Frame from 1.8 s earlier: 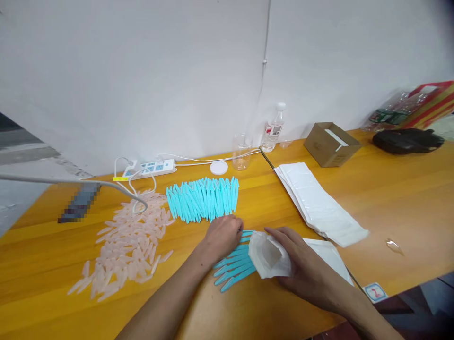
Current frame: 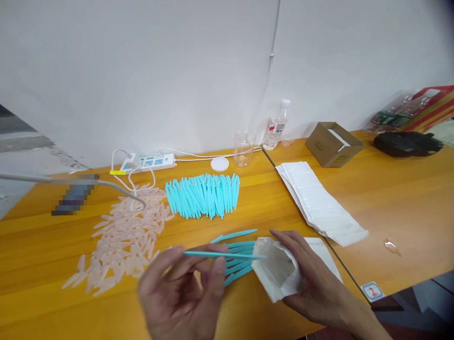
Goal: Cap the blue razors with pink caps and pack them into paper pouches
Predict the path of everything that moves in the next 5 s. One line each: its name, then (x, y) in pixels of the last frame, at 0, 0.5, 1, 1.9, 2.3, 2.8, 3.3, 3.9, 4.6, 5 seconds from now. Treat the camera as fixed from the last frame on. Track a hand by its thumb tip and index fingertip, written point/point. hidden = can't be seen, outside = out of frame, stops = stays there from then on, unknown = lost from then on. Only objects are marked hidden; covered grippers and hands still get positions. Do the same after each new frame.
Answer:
blue razor: (235, 235) (241, 233) (229, 244) hidden hidden hidden hidden hidden hidden hidden
blue razor: (238, 245) (238, 245) (238, 245) (205, 229) (244, 252) hidden hidden hidden hidden hidden
blue razor: (238, 249) (238, 249) (238, 249) (238, 249) (238, 246) (237, 243) (215, 248) hidden hidden hidden
blue razor: (236, 258) (236, 258) (236, 258) (236, 258) (236, 258) (236, 258) (236, 258) (235, 254) (216, 255) (243, 244)
left hand: (224, 261)/(193, 247) (238, 233)/(241, 237) (225, 251)/(210, 226) (211, 230)/(201, 204) (238, 261)/(233, 240) (235, 242)/(239, 247) (218, 258)/(176, 228) (237, 254)/(240, 256) (223, 264)/(187, 237) (236, 266)/(244, 256)
right hand: (287, 284)/(272, 233) (287, 285)/(271, 234) (286, 283)/(270, 231) (284, 280)/(268, 227) (276, 278)/(261, 227) (282, 281)/(264, 228) (276, 280)/(260, 226) (283, 283)/(267, 228) (276, 281)/(261, 227) (267, 281)/(263, 230)

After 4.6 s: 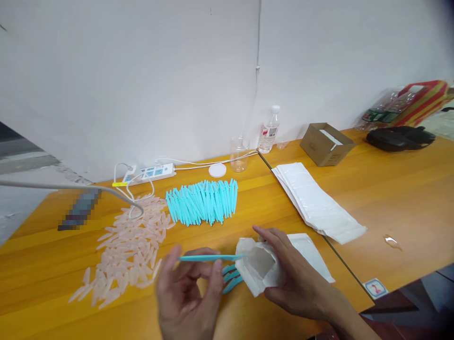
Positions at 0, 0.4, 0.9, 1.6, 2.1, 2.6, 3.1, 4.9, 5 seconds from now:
white padded pouch: (280, 263) (295, 260) (294, 256) (294, 256) (292, 254) (281, 252) (279, 249) (268, 268) (266, 265)
blue razor: (211, 258) (242, 247) hidden hidden hidden hidden hidden hidden hidden
blue razor: (230, 268) (230, 268) (230, 268) (244, 250) (216, 253) (213, 240) hidden hidden hidden
left hand: (220, 267)/(183, 243) (234, 269)/(242, 259) (237, 251)/(243, 252) (241, 254)/(243, 254) (217, 243)/(210, 245) (201, 239)/(201, 237) (239, 261)/(244, 258) unknown
right hand: (275, 282)/(256, 229) (267, 283)/(260, 233) (271, 273)/(255, 232) (284, 271)/(268, 227) (279, 266)/(269, 221) (276, 268)/(271, 216) (286, 265)/(282, 210) (261, 288)/(261, 213) (256, 289)/(261, 205)

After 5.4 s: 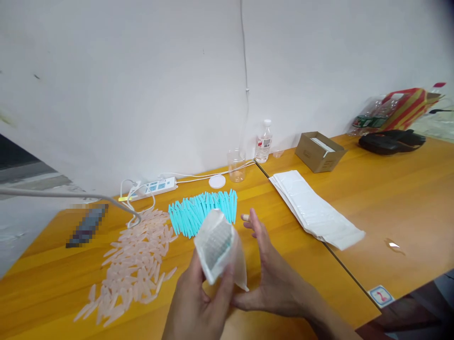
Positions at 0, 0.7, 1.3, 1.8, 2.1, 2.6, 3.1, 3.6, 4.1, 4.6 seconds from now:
white padded pouch: (221, 248) (243, 281) (274, 154) (268, 169) stops
blue razor: hidden hidden hidden hidden hidden (211, 215) (216, 214) (218, 258) (220, 256) (222, 259)
translucent pink cap: hidden hidden hidden hidden (169, 272) (172, 270) (175, 268) (176, 263) (192, 265) (207, 266)
left hand: (232, 269)/(222, 235) (208, 254)/(209, 235) (251, 168)/(251, 162) unknown
right hand: (231, 299)/(252, 213) (263, 278)/(264, 285) (285, 145)/(285, 138) (256, 204)/(260, 208) (214, 227)/(222, 233) (210, 213)/(213, 216) (215, 210)/(216, 212) (225, 255)/(231, 266) stops

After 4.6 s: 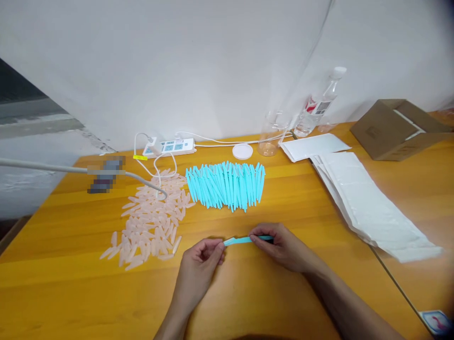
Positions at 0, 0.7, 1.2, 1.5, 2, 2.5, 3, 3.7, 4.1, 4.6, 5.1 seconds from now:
blue razor: hidden (258, 184) (263, 186) (264, 185) (253, 223) (249, 226) (251, 232) (256, 234) stops
blue razor: hidden hidden hidden hidden (266, 184) (266, 184) (266, 184) (265, 183) (264, 201) (252, 220) (252, 220)
translucent pink cap: hidden hidden (179, 238) (180, 231) (213, 219) (221, 228) (237, 235) stops
translucent pink cap: hidden hidden hidden hidden hidden hidden hidden hidden (173, 249) (177, 240) (185, 237)
left hand: (222, 243)/(223, 244) (198, 248)/(198, 244) (178, 246)/(179, 242) (182, 242)/(182, 230) (211, 224)/(209, 217) (216, 232)/(219, 232) (231, 237)/(235, 234) (198, 245)/(200, 229) (169, 258)/(173, 245) (176, 252)/(178, 243) (189, 244)/(188, 234)
right hand: (252, 236)/(251, 245) (255, 184)/(259, 184) (258, 185)/(260, 186) (265, 183)/(263, 191) (260, 223)/(258, 233) (257, 227)/(253, 235) (252, 232)/(249, 233) (265, 186)/(266, 192) (272, 204)/(269, 205) (263, 219)/(261, 226) (263, 221)/(262, 227)

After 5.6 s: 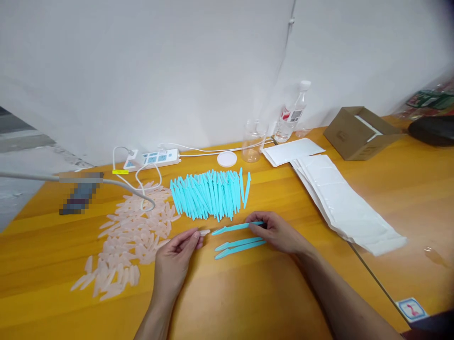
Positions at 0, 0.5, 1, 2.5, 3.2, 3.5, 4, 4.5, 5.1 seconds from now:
blue razor: (238, 227) (238, 231) (241, 238) (241, 238) (241, 238) (241, 238) (252, 216) (239, 238) (239, 246)
blue razor: (247, 190) (247, 190) (246, 190) (242, 231) (241, 231) (240, 231) (243, 238) (239, 252) (239, 252)
translucent pink cap: (204, 232) (220, 234) (223, 241) (223, 241) (223, 241) (223, 241) (243, 223) hidden hidden
translucent pink cap: hidden hidden hidden (216, 235) (222, 234) (224, 232) (226, 240) hidden hidden
left hand: (198, 235)/(197, 229) (216, 242)/(218, 238) (218, 248)/(222, 237) (211, 241)/(213, 238) (216, 241)/(217, 236) (218, 239)/(222, 234) (219, 246)/(223, 243) (228, 257)/(233, 237) (233, 266)/(238, 247)
right hand: (250, 227)/(249, 232) (246, 228)/(247, 238) (248, 192)/(253, 197) (249, 228)/(249, 236) (248, 229)/(249, 237) (243, 229)/(240, 233) (257, 216)/(256, 220) (242, 237)/(242, 240) (245, 184)/(248, 187)

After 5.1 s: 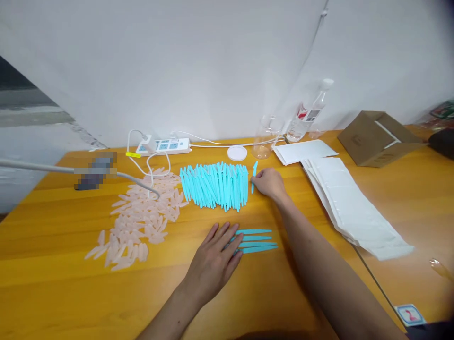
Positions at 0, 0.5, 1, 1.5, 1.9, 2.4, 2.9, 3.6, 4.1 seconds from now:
blue razor: (254, 177) (270, 185) (267, 199) (242, 217) (242, 221) (250, 230) stops
blue razor: hidden hidden hidden hidden hidden hidden (239, 191) (240, 217) (241, 219)
translucent pink cap: hidden (184, 205) (189, 206) (213, 216) (229, 220) (231, 230) stops
translucent pink cap: hidden hidden hidden hidden (181, 223) (183, 225) (184, 227) (201, 225) (212, 223)
left hand: (238, 253)/(244, 237) (185, 209)/(187, 205) (193, 216)/(195, 204) (208, 219)/(207, 215) (224, 224)/(225, 221) (208, 227)/(216, 221) (180, 228)/(184, 226) (198, 226)/(201, 223) (206, 229)/(207, 235)
right hand: (254, 178)/(256, 182) (268, 188)/(273, 191) (267, 206)/(260, 202) (248, 221)/(239, 219) (245, 224)/(237, 222) (250, 213)/(254, 222) (238, 192)/(240, 195) (250, 216)/(251, 222) (251, 218)/(251, 224)

